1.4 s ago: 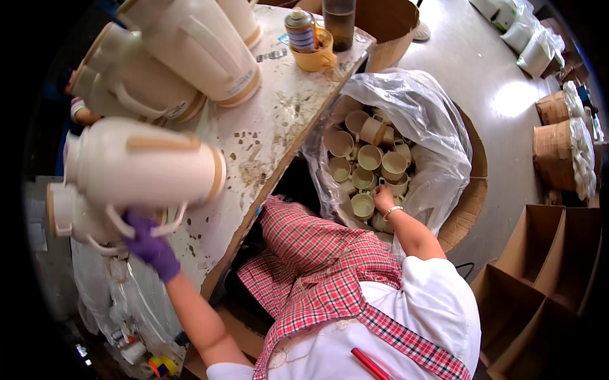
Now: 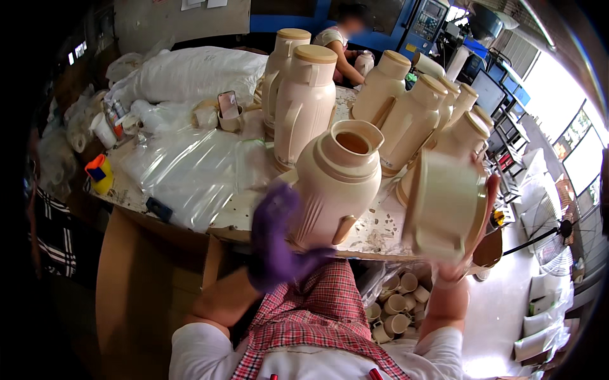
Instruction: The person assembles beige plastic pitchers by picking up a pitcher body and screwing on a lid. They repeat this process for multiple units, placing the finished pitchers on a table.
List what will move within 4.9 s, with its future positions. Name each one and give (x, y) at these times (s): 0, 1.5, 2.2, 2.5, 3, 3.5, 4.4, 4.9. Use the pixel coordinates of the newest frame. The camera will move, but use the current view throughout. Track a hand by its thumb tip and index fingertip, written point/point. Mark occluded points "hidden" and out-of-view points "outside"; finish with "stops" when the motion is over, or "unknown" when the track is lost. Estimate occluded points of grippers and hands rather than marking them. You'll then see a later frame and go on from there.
beige plastic pitcher: (335, 188) (331, 185) (342, 221) (365, 207) (408, 217) (438, 221) (438, 194) (427, 178)
beige cup lid with tan top: (445, 207) (362, 122) (360, 172) (382, 142) (417, 162) (455, 176) (484, 166) (468, 143)
left hand: (334, 252)/(310, 205) (391, 247)/(347, 192) (284, 206)/(287, 164) (330, 217)/(297, 175) (358, 241)/(344, 183) (384, 246)/(378, 189) (393, 236)/(391, 196) (369, 226)/(371, 212)
right hand: (418, 259)/(448, 165) (342, 139)/(360, 89) (413, 196)/(356, 120) (388, 164)/(402, 123) (415, 201)/(446, 139) (440, 214)/(473, 165) (404, 213)/(458, 198) (409, 227)/(440, 215)

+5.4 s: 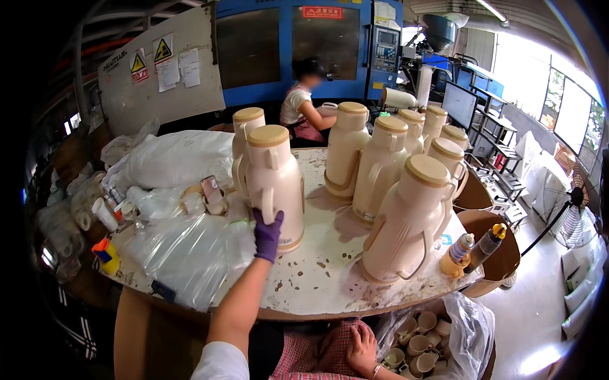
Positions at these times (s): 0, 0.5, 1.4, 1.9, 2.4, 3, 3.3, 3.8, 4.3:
beige plastic pitcher: (404, 226) (404, 226) (404, 226) (404, 226) (404, 226) (447, 258) (452, 232) (445, 182) (445, 182)
beige cup lid with tan top: (424, 179) (424, 179) (424, 179) (424, 179) (424, 179) (479, 218) (471, 193) (453, 165) (453, 165)
beige pitcher with tan lid: (275, 188) (359, 191) (359, 191) (359, 191) (359, 191) (389, 234) (390, 232) (409, 242) (425, 242)
beige pitcher with tan lid: (245, 147) (245, 147) (321, 156) (333, 150) (344, 165) (345, 188) (341, 191) (366, 195) (376, 204)
beige pitcher with tan lid: (447, 180) (447, 180) (426, 156) (429, 159) stops
left hand: (284, 216)/(256, 206) (312, 228)/(310, 216) (311, 182)/(307, 187) (322, 190)/(317, 187) (341, 208)/(318, 192) (331, 209)/(311, 199) (340, 230)/(315, 209) (369, 242)/(339, 217) (328, 305)/(326, 280)
right hand: (352, 343)/(354, 327) (374, 332)/(377, 322) (450, 195)/(444, 195) (464, 165)/(469, 170) (493, 172)/(473, 175) (453, 293)/(486, 271) (437, 267)/(460, 263) (421, 302)/(403, 302) (374, 328)/(380, 320)

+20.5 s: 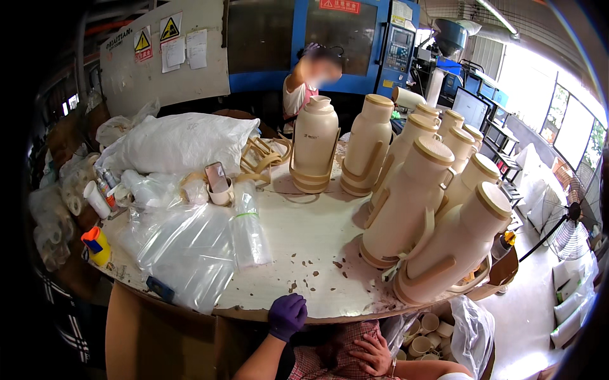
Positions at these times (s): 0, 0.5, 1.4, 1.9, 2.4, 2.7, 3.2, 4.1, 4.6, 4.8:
beige pitcher with tan carry handle: (314, 144) (314, 144) (314, 144) (314, 144) (326, 140) (310, 180) (291, 236) (311, 253) (317, 242) (317, 242)
left hand: (304, 305)/(304, 301) (304, 305)/(305, 301) (304, 306)/(306, 302) (306, 305)/(307, 301) (310, 310)/(311, 303) (305, 308)/(294, 291) (244, 233)/(236, 218) (268, 290)/(269, 274) (334, 337)/(318, 337) (313, 337)/(299, 327)
right hand: (361, 364)/(352, 352) (361, 364)/(353, 352) (361, 365)/(354, 353) (333, 330)/(325, 319) (302, 179)/(309, 177) (343, 213)/(347, 218) (350, 286)/(353, 272) (403, 368)/(404, 369) (421, 337)/(401, 335) (399, 342)/(401, 331)

